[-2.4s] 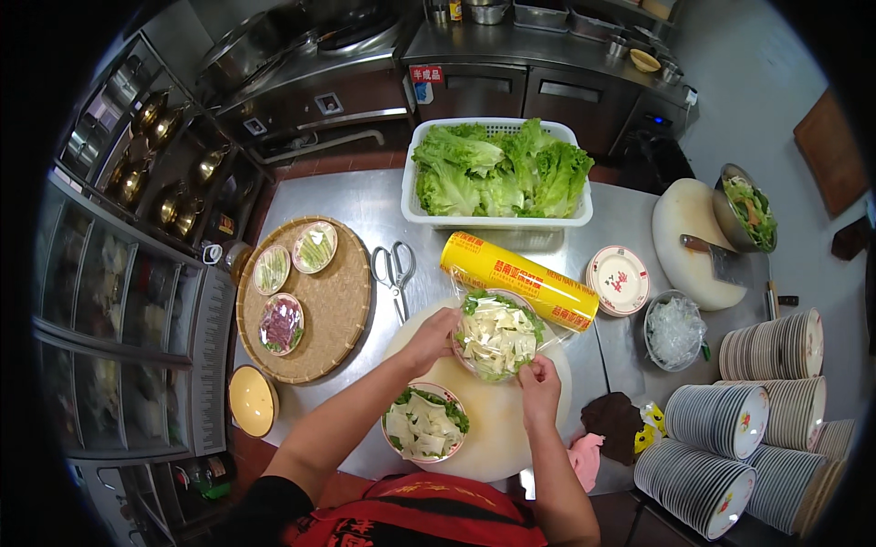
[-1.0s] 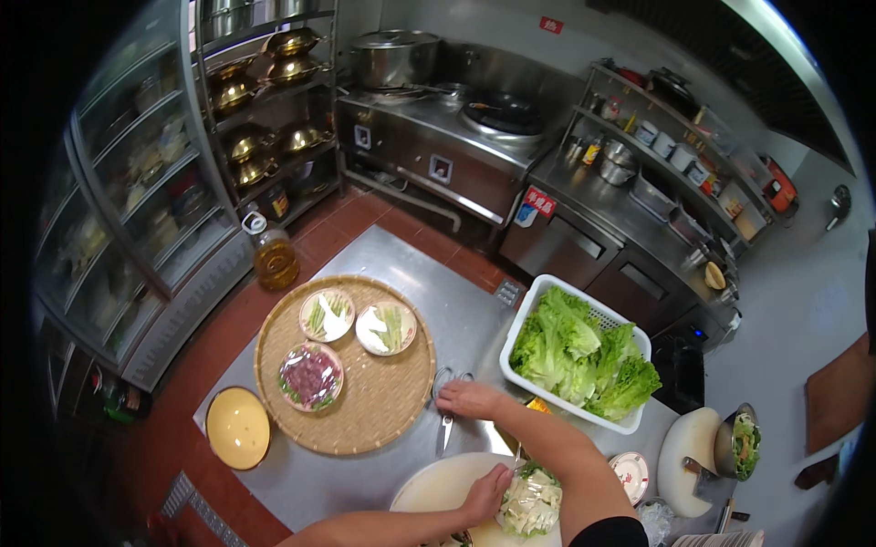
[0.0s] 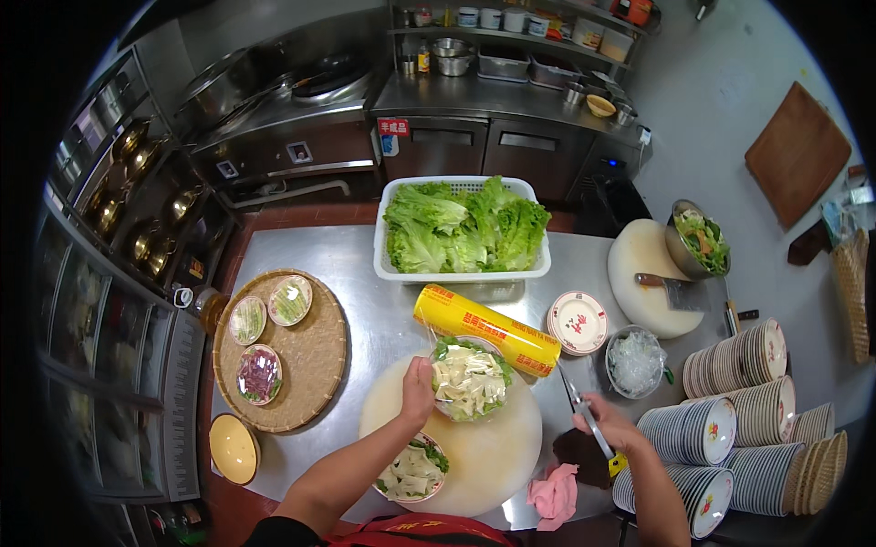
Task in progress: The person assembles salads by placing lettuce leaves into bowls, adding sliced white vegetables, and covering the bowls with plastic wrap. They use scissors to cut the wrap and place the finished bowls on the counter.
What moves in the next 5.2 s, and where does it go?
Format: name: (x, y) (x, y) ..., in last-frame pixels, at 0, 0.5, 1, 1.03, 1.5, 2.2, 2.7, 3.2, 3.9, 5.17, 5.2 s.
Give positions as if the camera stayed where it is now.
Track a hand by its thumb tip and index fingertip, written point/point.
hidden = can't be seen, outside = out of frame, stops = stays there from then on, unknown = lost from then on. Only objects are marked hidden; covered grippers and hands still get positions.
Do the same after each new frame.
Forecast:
plastic-wrapped bowl of lettuce and white slices: (468, 380) (464, 386) (460, 387) (460, 388) (432, 414) (460, 473) (451, 519) (437, 515) (446, 474) (525, 350) (525, 351)
gray-handled scissors: (584, 413) (556, 395) (518, 357) (516, 357) (445, 347) (483, 405) (505, 413) (505, 413) (505, 413) (590, 395) (589, 391)
left hand: (426, 362)/(431, 371) (421, 368)/(428, 378) (416, 370)/(421, 380) (416, 371)/(420, 381) (390, 383)/(395, 394) (413, 431)/(415, 438) (367, 452)/(365, 435) (410, 465)/(432, 463) (415, 424)/(437, 428) (499, 308)/(510, 313) (499, 308)/(511, 313)
right hand: (571, 422)/(576, 402) (551, 396)/(542, 401) (510, 363)/(518, 374) (505, 361)/(516, 373) (436, 359)/(456, 362) (473, 407)/(468, 417) (457, 461)/(447, 472) (502, 463)/(477, 473) (517, 437)/(512, 441) (572, 402)/(601, 390) (572, 401)/(600, 389)

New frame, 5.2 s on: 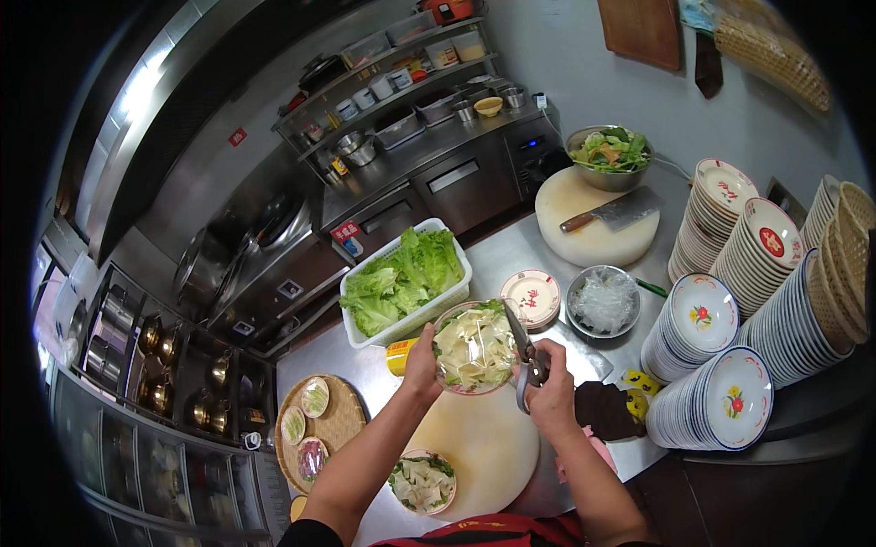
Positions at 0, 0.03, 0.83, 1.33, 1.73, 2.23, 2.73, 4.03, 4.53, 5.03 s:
plastic-wrapped bowl of lettuce and white slices: (475, 347) (476, 348) (511, 294) (537, 305) (544, 301) (538, 305) (536, 315) (484, 346) (478, 487) (461, 523)
gray-handled scissors: (526, 356) (524, 353) (562, 402) (581, 371) (579, 386) (592, 372) (593, 356) (497, 422) (489, 434) (489, 434)
left hand: (429, 326)/(448, 325) (429, 326)/(449, 325) (462, 276)/(479, 277) (499, 275)/(515, 281) (513, 263)/(527, 274) (515, 262)/(528, 274) (530, 264)/(538, 285) (445, 308)/(466, 312) (422, 463)/(443, 465) (413, 487)/(437, 483)
right hand: (517, 370)/(537, 346) (517, 369)/(536, 346) (545, 407)/(556, 380) (583, 362)/(564, 366) (577, 378)/(562, 378) (587, 369)/(572, 370) (597, 350)/(574, 356) (512, 422)/(515, 408) (495, 427)/(493, 435) (468, 456)/(469, 465)

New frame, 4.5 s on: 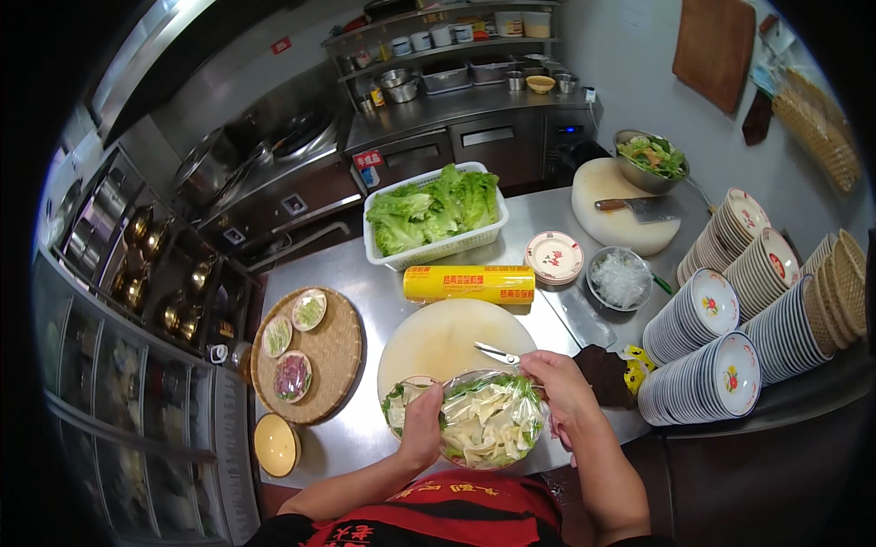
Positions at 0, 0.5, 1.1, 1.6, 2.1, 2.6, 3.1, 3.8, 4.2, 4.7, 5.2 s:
plastic-wrapped bowl of lettuce and white slices: (490, 420) (464, 458) (450, 447) (449, 445) (447, 459) (433, 455) (431, 453) (423, 458) (420, 453) (408, 453) (411, 373)
left hand: (435, 386)/(455, 393) (422, 412)/(445, 411) (469, 390)/(462, 407) (464, 385)/(457, 404) (455, 412)/(469, 411) (432, 408)/(457, 416) (421, 403)/(446, 410) (409, 409)/(433, 412) (403, 408)/(425, 411) (377, 415)/(404, 417) (368, 358)/(398, 351)
right hand: (521, 359)/(516, 368) (487, 386)/(484, 396) (509, 396)/(495, 408) (508, 412)/(509, 415) (485, 441)/(480, 446) (484, 424)/(469, 437) (480, 431)/(481, 431) (466, 435)/(462, 432) (457, 414)/(445, 392) (432, 435)/(421, 418) (475, 349)/(457, 326)

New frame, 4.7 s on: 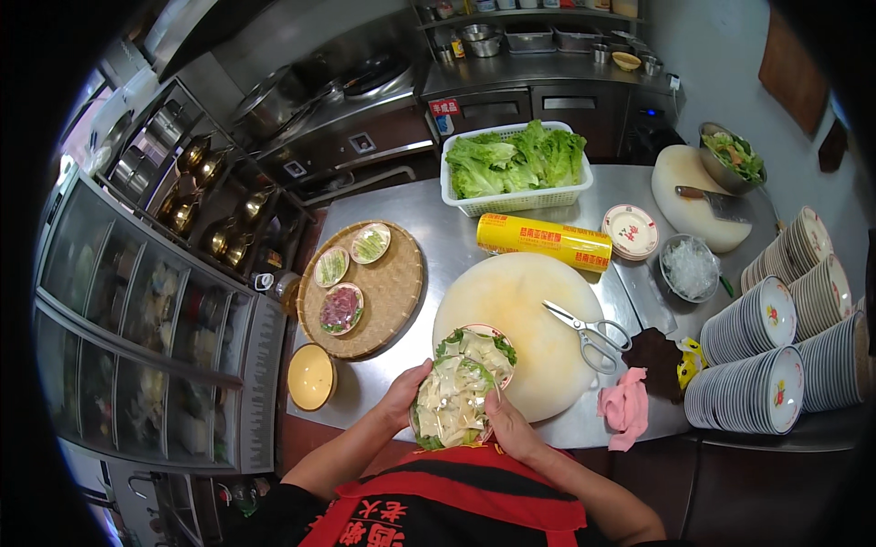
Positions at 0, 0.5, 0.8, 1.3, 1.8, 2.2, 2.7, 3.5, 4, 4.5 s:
plastic-wrapped bowl of lettuce and white slices: (454, 405) (476, 320) (506, 294) (453, 278) (459, 270) (492, 243) (529, 234) (612, 203) (666, 219) (672, 222)
gray-handled scissors: (587, 330) (587, 330) (587, 330) (587, 330) (587, 330) (587, 330) (587, 330) (586, 332) (653, 299) (682, 303)
left hand: (429, 360)/(456, 367) (431, 298)/(463, 296) (452, 293)/(478, 284) (436, 289)/(452, 281) (438, 278)/(451, 272) (463, 249)/(481, 244) (497, 236)/(514, 228) (575, 187)/(587, 189) (630, 199)/(642, 200) (643, 199)/(656, 206)
right hand: (490, 388)/(477, 369) (554, 303)/(534, 278) (559, 276)/(532, 253) (534, 270)/(536, 254) (500, 281)/(493, 284) (581, 273)/(570, 271) (590, 268)/(588, 271) (581, 348)/(590, 330) (663, 301)/(640, 290) (690, 296)/(666, 288)

